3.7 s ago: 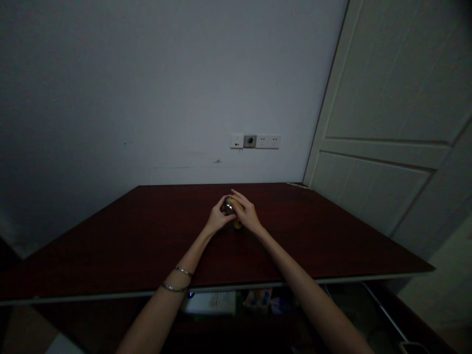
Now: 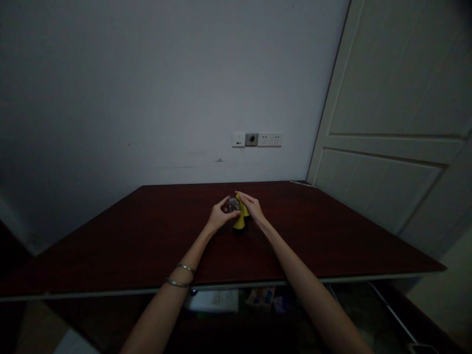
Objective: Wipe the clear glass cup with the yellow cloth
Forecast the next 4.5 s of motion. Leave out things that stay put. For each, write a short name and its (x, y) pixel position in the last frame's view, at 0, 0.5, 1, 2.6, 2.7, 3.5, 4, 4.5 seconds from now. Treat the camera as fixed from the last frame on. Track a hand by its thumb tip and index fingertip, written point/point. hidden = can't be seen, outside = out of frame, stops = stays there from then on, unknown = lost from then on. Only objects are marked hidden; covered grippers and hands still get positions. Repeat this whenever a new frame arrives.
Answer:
left hand: (239, 213)/(232, 197) (231, 202)/(234, 206) (239, 214)/(235, 198) (239, 219)/(233, 199) (238, 218)/(233, 198) (240, 213)/(236, 202) stops
right hand: (240, 197)/(235, 193) (231, 214)/(234, 190) (235, 203)/(237, 194) (234, 202)/(228, 199) (232, 207)/(225, 203) (234, 195)/(230, 192) (233, 194)/(230, 190) (233, 200)/(228, 194)

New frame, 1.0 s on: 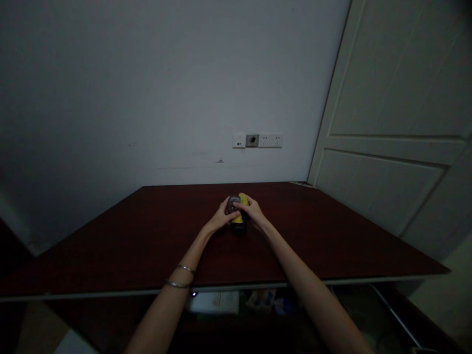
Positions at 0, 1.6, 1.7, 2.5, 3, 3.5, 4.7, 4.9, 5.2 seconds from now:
right hand: (236, 204)/(237, 194) (234, 203)/(229, 199) (232, 208)/(226, 204) (235, 196)/(231, 192) (234, 195)/(230, 191) (233, 200)/(229, 195) stops

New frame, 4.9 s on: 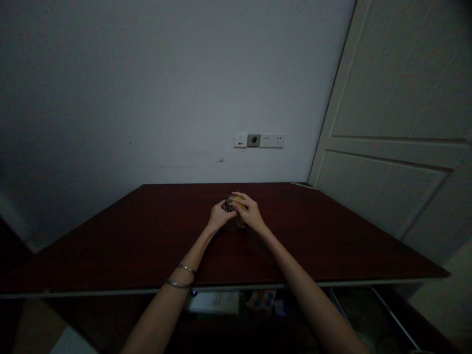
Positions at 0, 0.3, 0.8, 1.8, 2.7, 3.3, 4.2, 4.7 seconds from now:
yellow cloth: (240, 216) (239, 216) (242, 214) (243, 216) (243, 206) (240, 207) (246, 207) (246, 207)
right hand: (234, 204)/(229, 199) (234, 203)/(229, 199) (243, 194)/(239, 190) (248, 196)/(244, 194) (245, 194)/(243, 191) (239, 197)/(237, 195) (244, 198)/(248, 191) (241, 200)/(243, 189)

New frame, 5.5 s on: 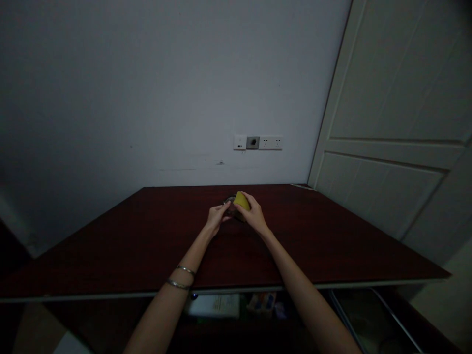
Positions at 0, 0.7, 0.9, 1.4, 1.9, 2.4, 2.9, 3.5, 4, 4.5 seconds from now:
yellow cloth: (242, 203) (237, 201) (238, 199) (237, 202) (241, 198) (242, 200) (244, 200) (236, 195) (244, 198) (239, 199)
left hand: (230, 203)/(232, 206) (238, 211)/(237, 207) (236, 207)/(236, 204) (228, 201)/(228, 200) (235, 204)/(234, 202) (235, 204)/(238, 208) (237, 206)/(239, 209) (226, 200)/(230, 203) (228, 201)/(232, 199) (219, 197)/(233, 197)
right hand: (237, 206)/(241, 193) (236, 206)/(231, 198) (237, 203)/(234, 194) (237, 203)/(236, 194) (239, 200)/(240, 192) (242, 206)/(237, 198) (241, 205)/(239, 196) (233, 200)/(233, 191) (240, 196)/(243, 189) (235, 199)/(237, 191)

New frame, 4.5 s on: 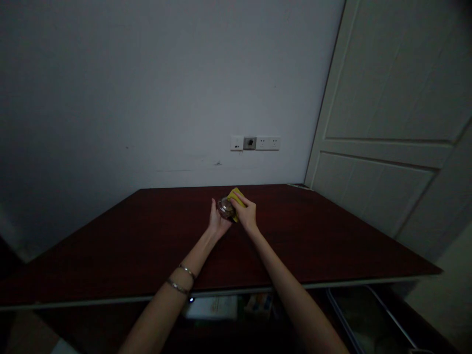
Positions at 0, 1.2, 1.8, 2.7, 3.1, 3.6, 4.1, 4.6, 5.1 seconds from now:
yellow cloth: (236, 200) (233, 205) (231, 209) (218, 218) (245, 202) (227, 204) (232, 202) (232, 208) (226, 216)
left hand: (216, 199)/(231, 198) (222, 205)/(227, 201) (220, 206)/(224, 204) (214, 206)/(217, 208) (216, 203)/(224, 201) (224, 200)/(229, 201) (223, 202)/(227, 203) (217, 204)/(223, 201) (216, 206)/(222, 202)
right hand: (232, 200)/(234, 192) (236, 214)/(226, 207) (238, 215)/(229, 205) (220, 226)/(217, 215) (250, 197)/(248, 187) (233, 207)/(222, 199) (236, 204)/(227, 198) (238, 212)/(229, 202) (234, 223)/(225, 211)

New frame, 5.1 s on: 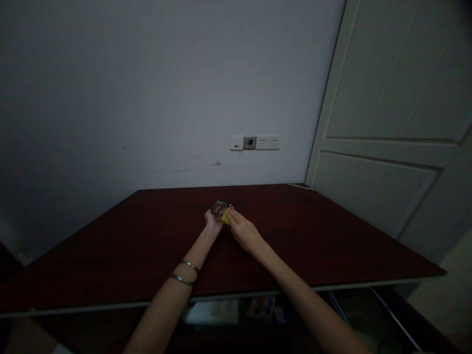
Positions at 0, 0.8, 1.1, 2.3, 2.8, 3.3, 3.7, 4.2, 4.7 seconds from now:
clear glass cup: (220, 209) (223, 213) (223, 209) (222, 216) (221, 213) (221, 210) (224, 212) (233, 210) (234, 211)
yellow cloth: (226, 217) (222, 208) (222, 215) (224, 212) (225, 212) (224, 214) (226, 204) (238, 212) (240, 219)
left hand: (216, 207)/(222, 203) (222, 204)/(226, 204) (219, 203)/(223, 203) (223, 206)/(226, 205) (222, 207)/(224, 204) (221, 205)/(223, 204) (223, 203)/(226, 204) (234, 207)/(233, 202) (237, 208)/(234, 196)
right hand: (234, 225)/(225, 212) (228, 215)/(219, 202) (226, 226)/(215, 216) (222, 220)/(216, 209) (222, 219)/(216, 209) (220, 220)/(215, 210) (227, 204)/(224, 197) (241, 199)/(238, 197) (245, 202)/(239, 204)

